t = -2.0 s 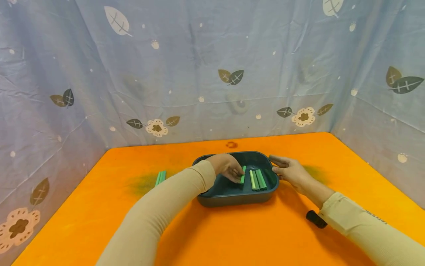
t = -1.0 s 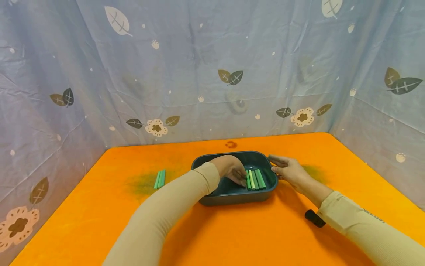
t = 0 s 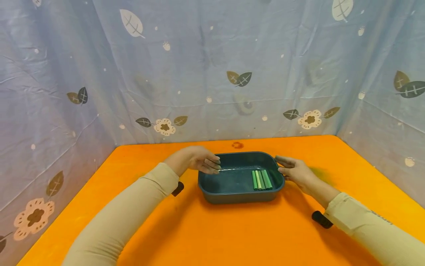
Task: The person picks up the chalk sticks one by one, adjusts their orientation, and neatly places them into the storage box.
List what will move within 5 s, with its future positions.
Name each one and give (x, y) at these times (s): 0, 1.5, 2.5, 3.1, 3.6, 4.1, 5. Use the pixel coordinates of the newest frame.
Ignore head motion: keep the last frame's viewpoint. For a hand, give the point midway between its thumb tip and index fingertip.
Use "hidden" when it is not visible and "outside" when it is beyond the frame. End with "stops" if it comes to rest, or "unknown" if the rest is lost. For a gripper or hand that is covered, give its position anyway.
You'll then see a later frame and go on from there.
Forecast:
left hand: (221, 162) (178, 169) unknown

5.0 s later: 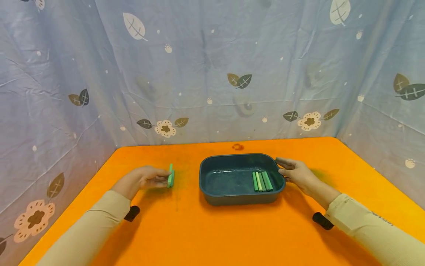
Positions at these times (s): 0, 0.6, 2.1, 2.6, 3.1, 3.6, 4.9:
green chalk stick: (171, 173) (185, 171) (225, 167) (234, 167) (242, 171) (246, 178) (252, 181)
left hand: (172, 175) (186, 174) (227, 169) (236, 170) (245, 173) (248, 179) (238, 166)

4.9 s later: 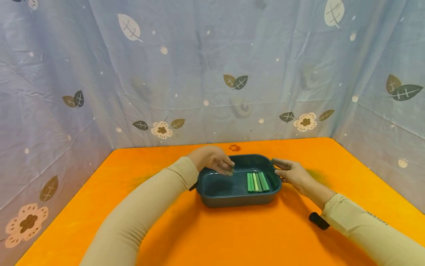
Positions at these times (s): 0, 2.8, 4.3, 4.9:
green chalk stick: hidden (166, 179) (177, 174) (193, 173)
left hand: (235, 167) (166, 178) (180, 175) (194, 173)

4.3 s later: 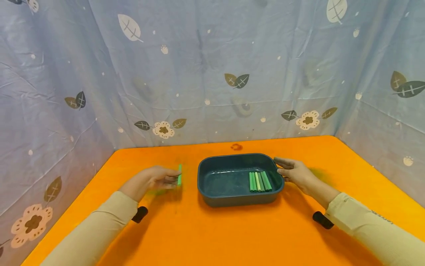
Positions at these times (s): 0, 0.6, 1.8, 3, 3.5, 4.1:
green chalk stick: (179, 174) (195, 173) (228, 165) (244, 180) (248, 181) (248, 181)
left hand: (182, 175) (196, 173) (229, 166) (246, 180) (248, 177) (225, 161)

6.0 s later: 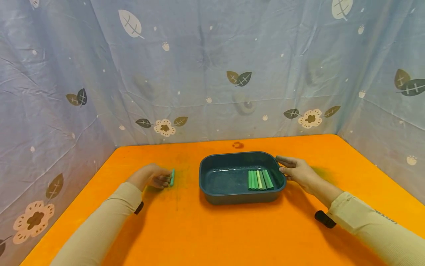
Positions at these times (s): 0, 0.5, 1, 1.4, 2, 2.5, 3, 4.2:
green chalk stick: (173, 177) (173, 177) (173, 178) (171, 177) (177, 172) (188, 168) (200, 165) hidden
left hand: (173, 176) (174, 177) (175, 179) (173, 179) (179, 174) (189, 171) (201, 167) unknown

